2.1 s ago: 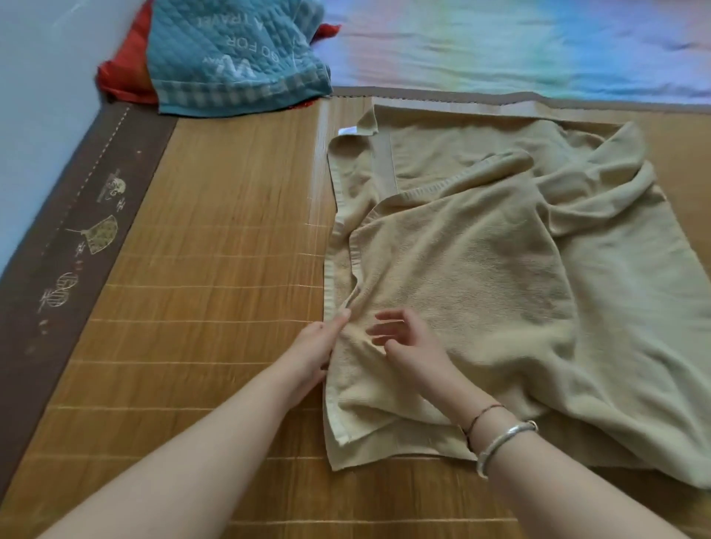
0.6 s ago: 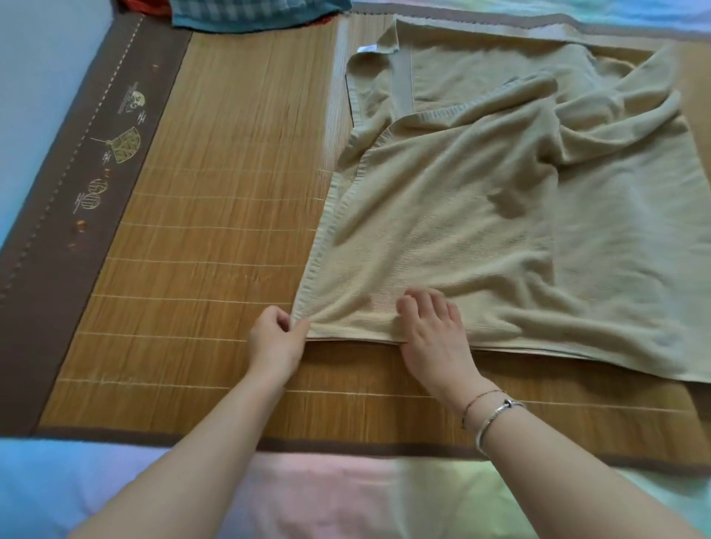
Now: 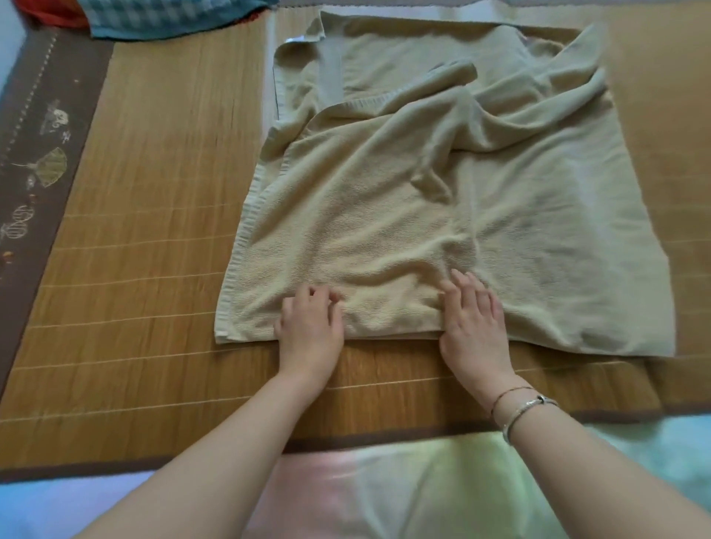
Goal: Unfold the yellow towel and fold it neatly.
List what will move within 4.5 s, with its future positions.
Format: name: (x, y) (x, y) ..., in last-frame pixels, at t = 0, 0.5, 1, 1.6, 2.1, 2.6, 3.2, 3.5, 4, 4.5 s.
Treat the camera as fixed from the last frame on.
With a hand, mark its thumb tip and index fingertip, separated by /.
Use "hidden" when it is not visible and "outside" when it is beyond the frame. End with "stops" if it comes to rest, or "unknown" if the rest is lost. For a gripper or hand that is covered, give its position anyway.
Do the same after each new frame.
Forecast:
yellow towel: (444, 183) (466, 186) (508, 191) (504, 198) (476, 192) (473, 220) (429, 211) (416, 161) (423, 144) (375, 127)
left hand: (337, 300)/(337, 295) (493, 314)/(478, 273) (525, 305)/(459, 265) (530, 344)/(498, 279) (367, 329)/(394, 301) (419, 338)/(407, 340) (328, 183)/(330, 192) (309, 121)/(315, 117) (331, 92)/(326, 73) (286, 56)/(291, 55)
right hand: (460, 326)/(447, 288) (607, 355)/(595, 305) (669, 336)/(670, 329) (706, 371)/(699, 328) (555, 340)/(529, 302) (517, 319)/(529, 323) (404, 174)/(415, 185) (416, 104)/(412, 88) (437, 90)/(436, 80) (311, 10)/(305, 16)

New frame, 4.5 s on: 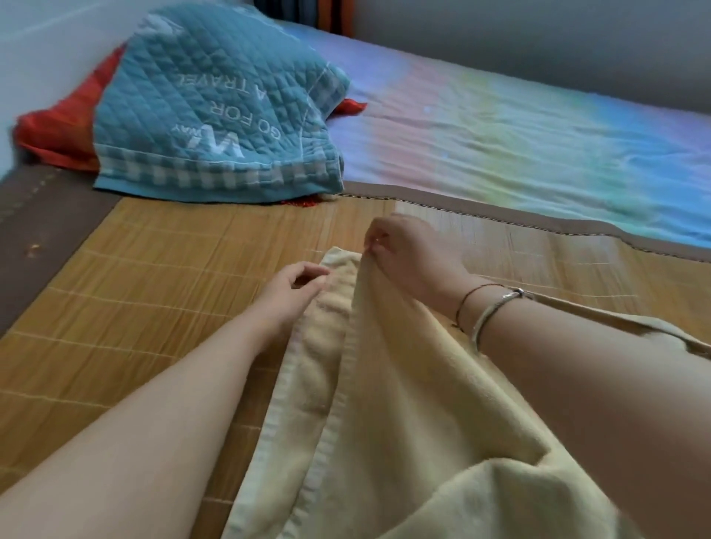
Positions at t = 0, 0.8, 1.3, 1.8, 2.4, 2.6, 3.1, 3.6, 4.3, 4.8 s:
yellow towel: (444, 439) (399, 424) (469, 439) (501, 438) (531, 433) (568, 447) (585, 438) (600, 438) (612, 460) (531, 518)
left hand: (327, 278)/(334, 274) (320, 285)/(313, 293) (363, 277)/(372, 265) (428, 283)/(376, 243) (621, 349)/(610, 308) (632, 356)/(608, 311) (615, 324)/(604, 311) (602, 307)/(589, 299) (612, 315)/(601, 306) outside
right hand: (379, 242)/(367, 243) (331, 246)/(333, 253) (464, 300)/(465, 296) (595, 293)/(594, 300) (678, 337)/(679, 356) outside outside outside outside outside

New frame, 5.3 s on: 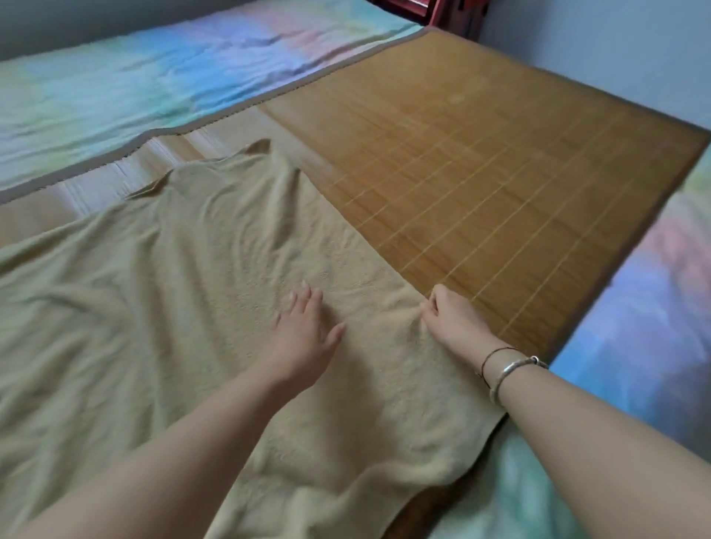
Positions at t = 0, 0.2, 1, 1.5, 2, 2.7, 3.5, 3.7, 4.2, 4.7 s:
yellow towel: (217, 350) (240, 342) (272, 308) (128, 465) outside outside outside outside outside outside
left hand: (342, 318)/(318, 279) (363, 310)/(345, 281) (381, 264)/(367, 247) (176, 310)/(172, 270) outside outside outside outside outside outside
right hand: (425, 297)/(433, 308) (447, 304)/(455, 315) (406, 311)/(400, 306) (143, 432)/(149, 367) outside outside outside/(239, 505) outside unknown

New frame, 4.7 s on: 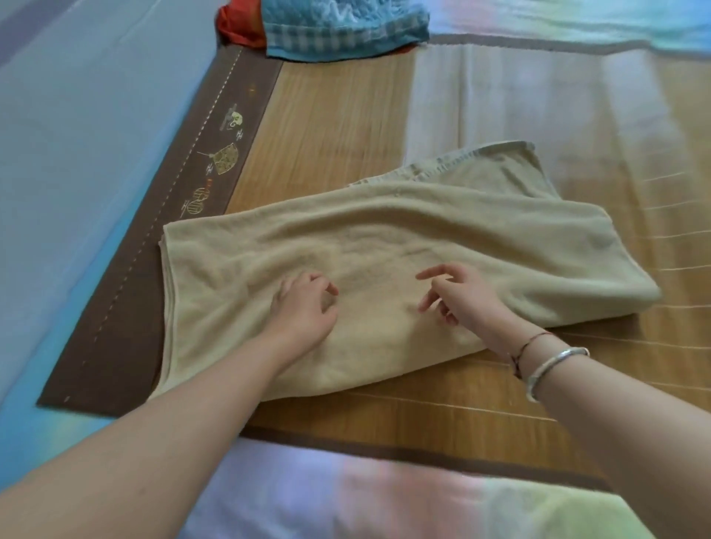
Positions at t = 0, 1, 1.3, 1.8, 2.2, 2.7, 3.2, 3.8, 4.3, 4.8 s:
yellow towel: (389, 278) (446, 261) (453, 257) (458, 248) (441, 256) (443, 249) (429, 256) (490, 296) (483, 299) (477, 324)
left hand: (334, 300)/(337, 287) (472, 229)/(471, 225) (462, 201)/(455, 174) (456, 204)/(456, 188) (453, 215)/(439, 179) (474, 196)/(454, 156) (501, 220)/(471, 186) (616, 304)/(588, 255) (410, 417)/(419, 340) (341, 340)/(339, 345)
right hand: (439, 288)/(416, 280) (590, 193)/(570, 194) (615, 178)/(577, 212) (595, 162)/(562, 174) (587, 174)/(554, 213) (566, 159)/(562, 161) (562, 204)/(574, 221) (710, 325)/outside (597, 405)/(560, 332) (623, 369)/(598, 378)

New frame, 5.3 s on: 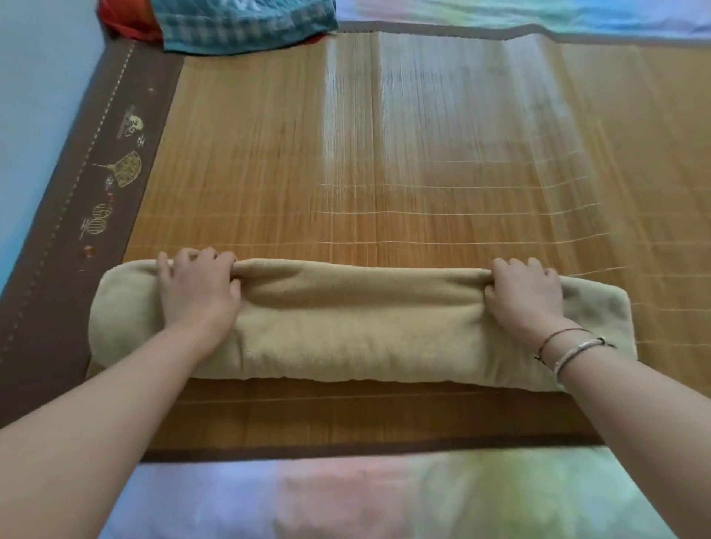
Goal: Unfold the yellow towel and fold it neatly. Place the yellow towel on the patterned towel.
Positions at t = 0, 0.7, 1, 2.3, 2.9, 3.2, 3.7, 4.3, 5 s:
yellow towel: (361, 322) (359, 327) (388, 329) (403, 317) (403, 340) (316, 398) hidden hidden hidden
left hand: (238, 275)/(233, 271) (450, 329)/(414, 278) (464, 334)/(420, 281) (340, 277)/(304, 272) (356, 321)/(327, 331) (296, 397)/(268, 361) unknown
right hand: (496, 279)/(497, 278) (582, 341)/(614, 343) (595, 327)/(585, 339) (443, 266)/(455, 240) (440, 326)/(452, 288) (420, 350)/(411, 270) unknown

